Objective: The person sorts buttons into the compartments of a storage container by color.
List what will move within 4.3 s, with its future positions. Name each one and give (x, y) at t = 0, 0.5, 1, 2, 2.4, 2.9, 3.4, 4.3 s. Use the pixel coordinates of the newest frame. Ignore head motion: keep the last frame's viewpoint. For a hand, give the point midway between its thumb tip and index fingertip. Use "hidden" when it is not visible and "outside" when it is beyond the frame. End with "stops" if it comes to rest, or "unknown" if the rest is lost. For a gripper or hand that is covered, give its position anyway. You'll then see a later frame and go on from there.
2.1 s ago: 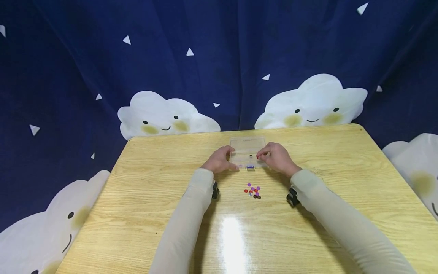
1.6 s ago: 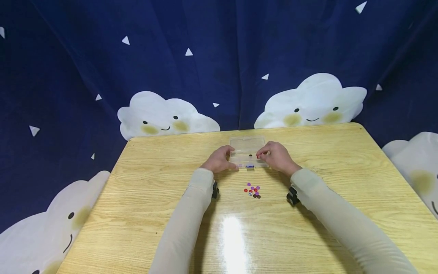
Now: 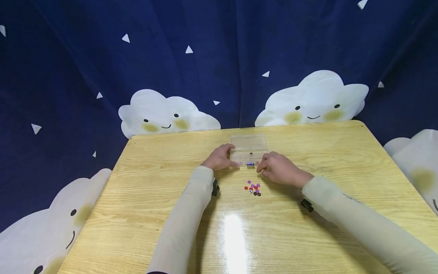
right hand: (261, 173) (261, 182) (258, 184) (260, 185) (261, 185) (261, 186) (260, 185) (259, 182)

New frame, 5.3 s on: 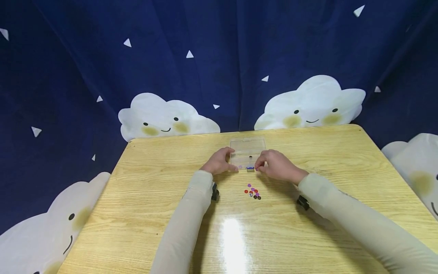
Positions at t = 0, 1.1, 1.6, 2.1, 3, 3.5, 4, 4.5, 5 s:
magenta button: (257, 169) (247, 161) (244, 160) (240, 160) (241, 160) (240, 160) (240, 160) (238, 165) (238, 165)
right hand: (259, 169) (249, 161) (245, 159) (241, 160) (242, 159) (241, 159) (241, 158) (249, 160) (258, 181)

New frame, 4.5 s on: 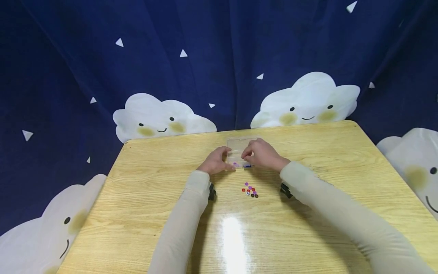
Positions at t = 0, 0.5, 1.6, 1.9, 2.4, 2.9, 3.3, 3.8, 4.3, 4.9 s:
shiny dark button: (248, 193) (248, 193) hidden hidden (247, 194) (247, 194) (247, 194) (247, 193) (248, 187) (252, 163)
right hand: (245, 159) (254, 180) (247, 195) (248, 195) (249, 195) (249, 195) (249, 196) (249, 193) (249, 186) (253, 163)

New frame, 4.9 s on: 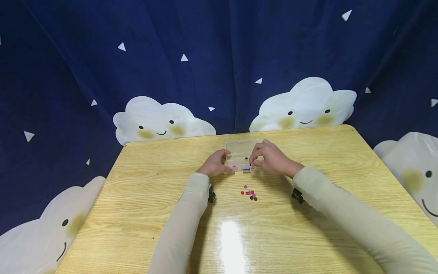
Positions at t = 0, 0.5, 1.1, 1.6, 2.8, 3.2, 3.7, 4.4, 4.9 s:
shiny dark button: (251, 165) (252, 152) (251, 146) (246, 150) (244, 153) (242, 160) stops
right hand: (252, 165) (253, 153) (252, 145) (248, 150) (246, 152) (246, 150) (242, 151) (241, 156) (242, 173)

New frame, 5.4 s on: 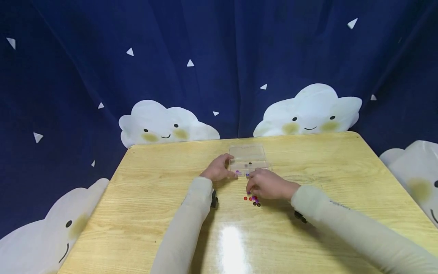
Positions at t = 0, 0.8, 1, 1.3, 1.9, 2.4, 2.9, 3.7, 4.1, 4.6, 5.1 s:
pinkish purple button: (253, 197) hidden hidden hidden hidden hidden (251, 195) (252, 187) (255, 180) (255, 173) (250, 166)
right hand: (252, 192) (254, 197) (254, 198) (255, 198) (256, 200) (254, 196) (255, 196) (254, 187) (257, 180) (258, 174) (253, 167)

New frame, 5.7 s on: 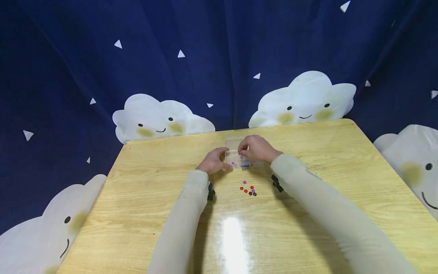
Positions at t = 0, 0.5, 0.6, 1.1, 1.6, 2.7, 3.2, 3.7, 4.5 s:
right hand: (242, 154) (238, 155) (237, 156) (238, 156) (237, 156) (250, 178) (253, 187) stops

